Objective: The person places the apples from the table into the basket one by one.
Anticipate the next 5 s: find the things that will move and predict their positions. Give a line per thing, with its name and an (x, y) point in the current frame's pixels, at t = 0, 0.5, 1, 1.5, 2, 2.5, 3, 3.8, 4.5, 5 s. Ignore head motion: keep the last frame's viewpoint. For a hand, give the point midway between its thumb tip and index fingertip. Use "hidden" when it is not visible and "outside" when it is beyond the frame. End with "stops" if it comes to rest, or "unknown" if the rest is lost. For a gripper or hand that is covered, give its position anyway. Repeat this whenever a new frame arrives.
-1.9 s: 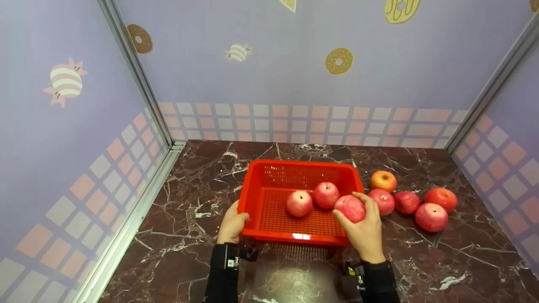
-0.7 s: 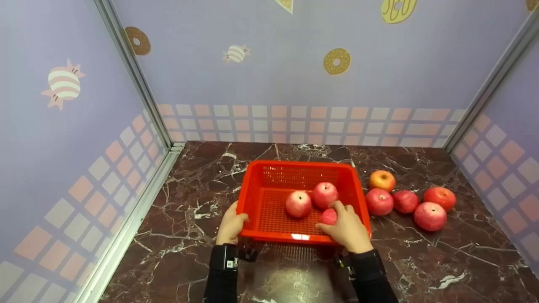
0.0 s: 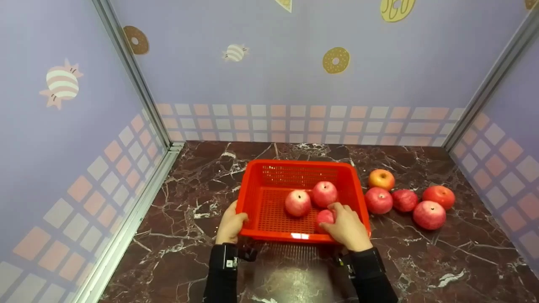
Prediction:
right hand: (322, 212) (322, 209) (322, 208) (322, 207) (323, 204) (326, 201) (331, 198) (356, 193) (403, 189) (428, 190)

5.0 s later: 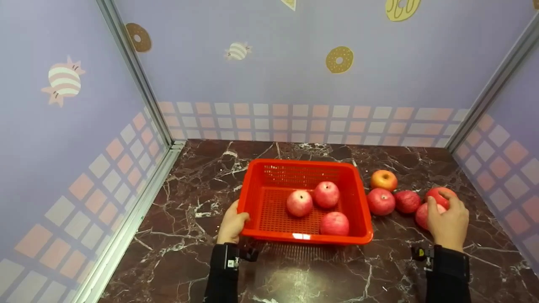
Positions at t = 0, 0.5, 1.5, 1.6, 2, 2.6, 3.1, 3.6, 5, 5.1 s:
pinkish-red apple: (430, 216) (430, 216) (429, 215) (429, 215) (429, 218) (428, 218) (429, 218) (431, 219) (424, 204) (421, 203)
right hand: (431, 191) (437, 200) (422, 202) (421, 203) (418, 205) (419, 206) (421, 207) (425, 207) (417, 188) (414, 187)

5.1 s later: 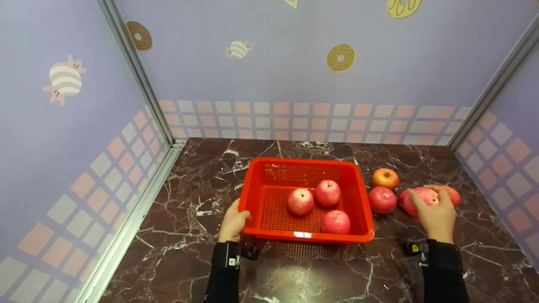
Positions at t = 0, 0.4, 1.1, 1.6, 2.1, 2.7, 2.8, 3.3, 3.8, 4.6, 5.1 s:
pinkish-red apple: (423, 201) (404, 200) (374, 178) (336, 167) (312, 174) (294, 185) (293, 188) (288, 201) (292, 205) (295, 212) (295, 214)
right hand: (415, 186) (397, 185) (365, 166) (325, 157) (301, 165) (283, 178) (280, 182) (275, 198) (279, 204) (282, 205) (281, 197)

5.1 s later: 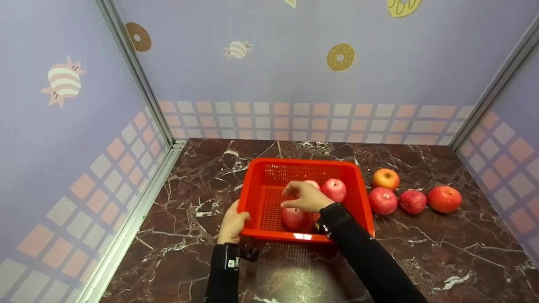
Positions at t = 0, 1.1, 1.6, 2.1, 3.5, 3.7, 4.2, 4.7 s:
right hand: (280, 198) (289, 168) (303, 156) (338, 148) (370, 181) (368, 186) (365, 191) (366, 191)

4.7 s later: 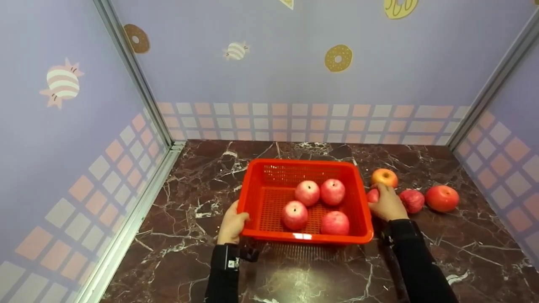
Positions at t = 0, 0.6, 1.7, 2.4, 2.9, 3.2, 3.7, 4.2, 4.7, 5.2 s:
pinkish-red apple: (378, 200) (378, 199) (380, 195) (384, 179) (382, 165) (371, 161) (338, 163) (312, 172) (293, 184) (289, 187)
right hand: (365, 191) (366, 191) (368, 185) (373, 170) (370, 157) (360, 153) (326, 157) (300, 165) (281, 179) (276, 184)

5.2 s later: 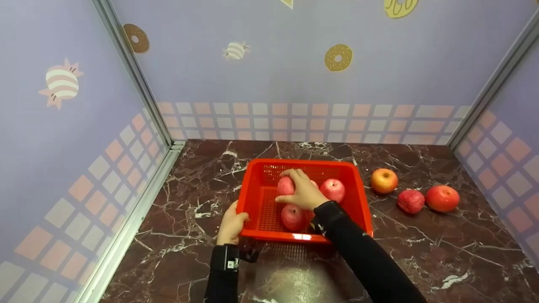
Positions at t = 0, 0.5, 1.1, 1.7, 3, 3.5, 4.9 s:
pinkish-red apple: (288, 187) (286, 194) (284, 199) stops
right hand: (276, 184) (275, 191) (277, 193) (276, 192) (293, 172) (325, 156) (409, 170)

